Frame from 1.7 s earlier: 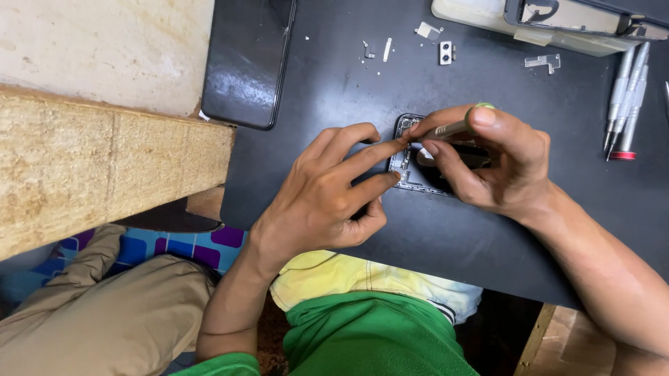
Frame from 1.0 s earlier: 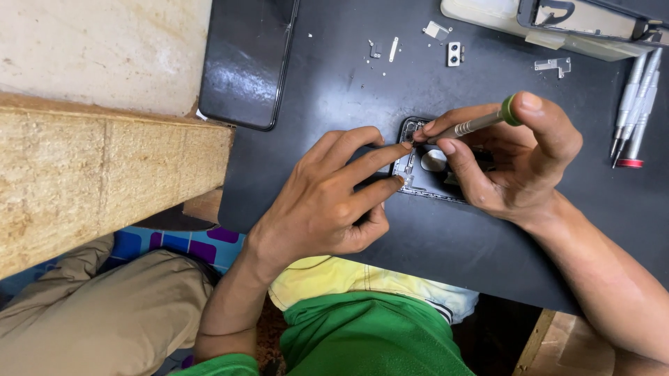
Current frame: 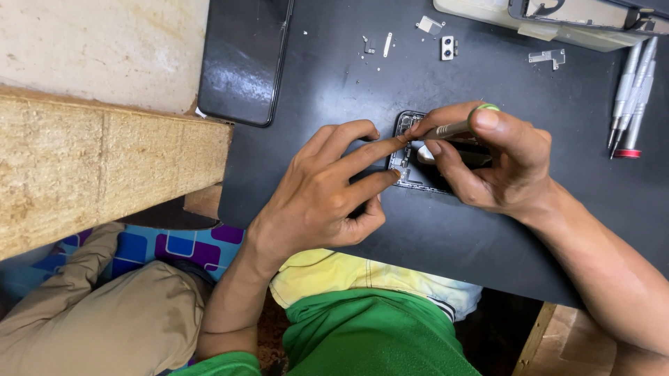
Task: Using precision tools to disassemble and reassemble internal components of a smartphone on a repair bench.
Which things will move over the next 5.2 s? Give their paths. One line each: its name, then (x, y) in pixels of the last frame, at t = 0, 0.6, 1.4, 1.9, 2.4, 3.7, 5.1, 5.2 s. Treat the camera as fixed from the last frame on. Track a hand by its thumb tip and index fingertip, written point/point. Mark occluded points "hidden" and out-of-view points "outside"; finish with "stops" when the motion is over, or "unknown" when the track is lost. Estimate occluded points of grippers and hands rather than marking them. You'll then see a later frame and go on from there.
green-capped precision screwdriver: (452, 129) (445, 134) (450, 129) (447, 134) (488, 119) (445, 137) stops
right hand: (432, 146)/(481, 119) (426, 146)/(469, 127) (428, 147)/(468, 126) (427, 148)/(474, 127) (445, 132)/(554, 104) (428, 149)/(472, 129) (431, 146)/(465, 130) (432, 144)/(464, 126)

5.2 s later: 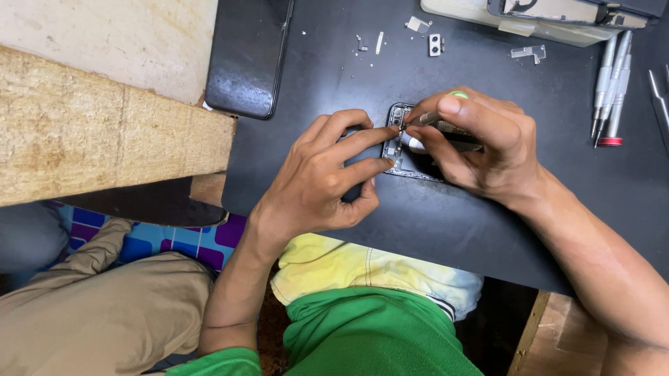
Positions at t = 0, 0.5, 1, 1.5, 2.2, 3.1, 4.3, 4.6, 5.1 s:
green-capped precision screwdriver: (429, 118) (441, 112) (553, 49) (547, 48) (626, 30) outside stops
left hand: (369, 180)/(385, 165) (368, 180)/(385, 167) (371, 176)/(396, 142) (382, 178)/(401, 137) (374, 177)/(395, 139) (389, 164)/(401, 132) (333, 131)/(328, 132) (328, 131)/(324, 117) (369, 128)/(348, 89)
right hand: (419, 132)/(439, 103) (422, 130)/(473, 98) (514, 64)/(665, 9) (520, 55)/outside outside/(659, 3) outside (470, 108)/(475, 81) (590, 86)/(594, 62) (439, 114)/(437, 93)

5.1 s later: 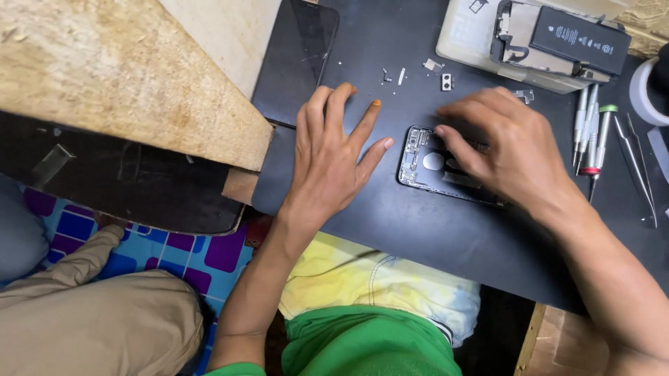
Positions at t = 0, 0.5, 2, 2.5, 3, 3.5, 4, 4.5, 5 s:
green-capped precision screwdriver: (601, 146) (601, 146) (620, 125) (456, 53) (435, 58) (456, 56) (626, 83) (605, 140) (605, 140)
metal tweezers: (636, 167) (636, 167) (636, 167) (636, 167) (636, 167) (636, 167) (636, 167) (632, 153) (500, 118)
left hand: (391, 137)/(375, 105) (390, 136)/(370, 103) (384, 136)/(385, 122) (378, 140)/(375, 127) (377, 141)/(375, 126) (378, 143)/(377, 129) (393, 145)/(393, 129) (398, 145)/(399, 127) (383, 139)/(379, 124)
right hand: (446, 130)/(445, 114) (405, 116)/(386, 97) (619, 130)/(631, 130) (435, 74)/(507, 4) (420, 74)/(473, 9) (438, 73)/(500, 9) (588, 114)/outside (629, 168)/(651, 157) (520, 136)/(520, 114)

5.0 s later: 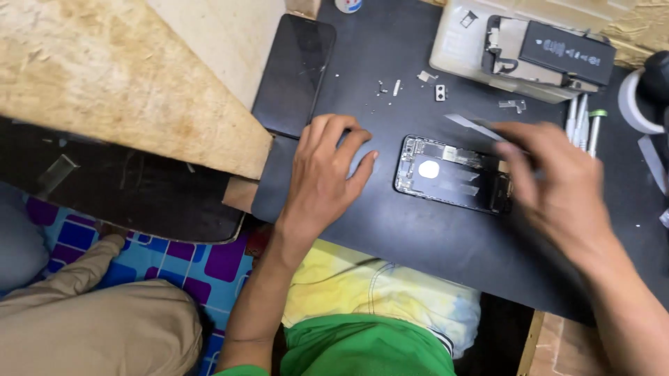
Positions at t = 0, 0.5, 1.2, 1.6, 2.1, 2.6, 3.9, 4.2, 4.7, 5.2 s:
green-capped precision screwdriver: (594, 138) (594, 138) (594, 138) (594, 138) (594, 138) (594, 138) (594, 138) (594, 138) (594, 138) (642, 133)
metal tweezers: (486, 129) (410, 112) (408, 112) (432, 124) (459, 181) (457, 182) (458, 179) (570, 140) (662, 148) (614, 163)
left hand: (373, 150)/(369, 137) (373, 151)/(367, 139) (373, 150)/(368, 139) (370, 153)/(367, 138) (390, 180)/(404, 172) (387, 182)/(401, 174) (387, 183)/(399, 177) (391, 186)/(405, 174) (400, 185)/(418, 173) (391, 182)/(408, 174)
right hand: (506, 147)/(506, 126) (422, 118)/(420, 114) (419, 115)/(419, 115) (447, 131)/(442, 126) (461, 191)/(455, 184) (459, 193)/(452, 184) (466, 193)/(461, 185) (585, 162)/(582, 146) (627, 162)/(643, 156) (646, 120)/(635, 118)

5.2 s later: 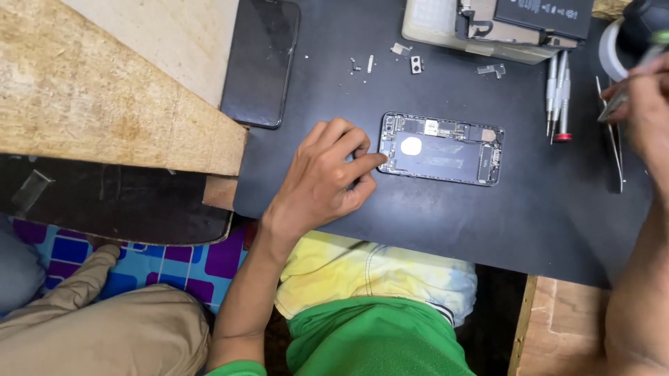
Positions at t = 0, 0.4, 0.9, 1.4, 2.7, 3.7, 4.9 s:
green-capped precision screwdriver: (627, 89) (437, 133) (422, 143) (413, 148) (400, 158) (615, 110) (580, 122)
red-capped precision screwdriver: (565, 107) (565, 107) (565, 107) (565, 107) (565, 107) (565, 107) (609, 94)
left hand: (367, 167)/(383, 157) (365, 168)/(380, 156) (364, 169)/(376, 157) (364, 170)/(375, 160) (366, 173)/(372, 162) (362, 164)/(378, 146) (363, 159)/(384, 141)
right hand: (632, 74)/(620, 73) (425, 150)/(484, 97) (411, 157)/(461, 127) (404, 163)/(451, 136) (400, 169)/(428, 150) (606, 133)/(634, 101) (615, 122)/(622, 107)

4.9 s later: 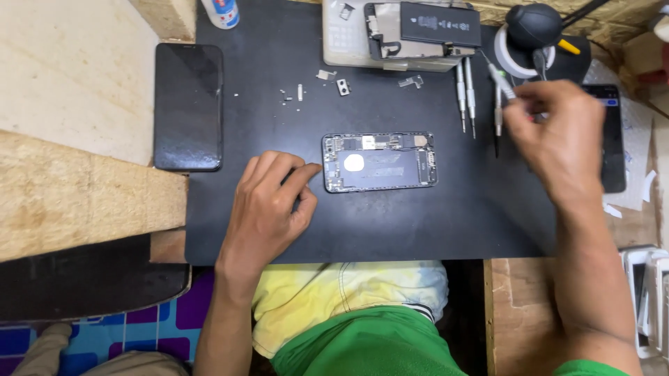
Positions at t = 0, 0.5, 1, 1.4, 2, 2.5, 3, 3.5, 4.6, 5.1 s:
red-capped precision screwdriver: (504, 86) (466, 88) (311, 74) (276, 80) (275, 81) (315, 106) (340, 158) (340, 159) (331, 171) (326, 180)
left hand: (303, 186)/(318, 165) (297, 190)/(306, 173) (285, 180)/(284, 173) (284, 178)/(282, 173) (285, 180)/(283, 172) (285, 180)/(283, 171) (287, 180)/(287, 172) (287, 181)/(286, 172) (292, 175)/(294, 169) (290, 176)/(291, 170)
right hand: (516, 107)/(519, 93) (477, 87)/(481, 78) (329, 79)/(348, 17) (287, 89)/(301, 33) (286, 91)/(299, 37) (323, 113)/(337, 53) (344, 167)/(368, 127) (342, 169)/(363, 129) (327, 179)/(327, 152) (323, 185)/(330, 166)

